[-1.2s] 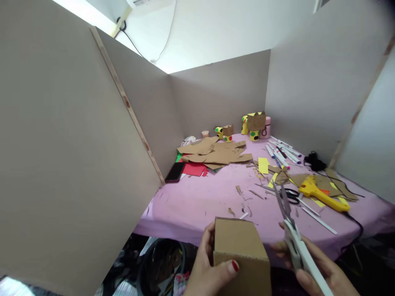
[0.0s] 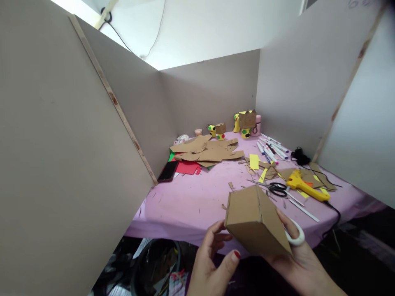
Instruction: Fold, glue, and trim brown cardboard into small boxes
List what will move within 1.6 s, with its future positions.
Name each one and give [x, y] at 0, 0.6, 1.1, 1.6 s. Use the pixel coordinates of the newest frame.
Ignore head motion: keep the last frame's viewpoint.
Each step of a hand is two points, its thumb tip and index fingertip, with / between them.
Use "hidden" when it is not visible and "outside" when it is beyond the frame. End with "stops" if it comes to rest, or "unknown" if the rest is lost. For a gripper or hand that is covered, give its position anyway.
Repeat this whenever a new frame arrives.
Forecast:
small brown cardboard box: [256, 222] [251, 220] [252, 238] [238, 248]
white-handled scissors: [293, 233] [288, 231] [286, 218] [281, 225]
left hand: [234, 249]/[224, 222] [247, 248]/[241, 229] [211, 240]/[216, 215] [241, 277]/[228, 218]
right hand: [269, 211]/[265, 207] [264, 209]/[259, 207] [274, 225]/[259, 212] [272, 258]/[263, 216]

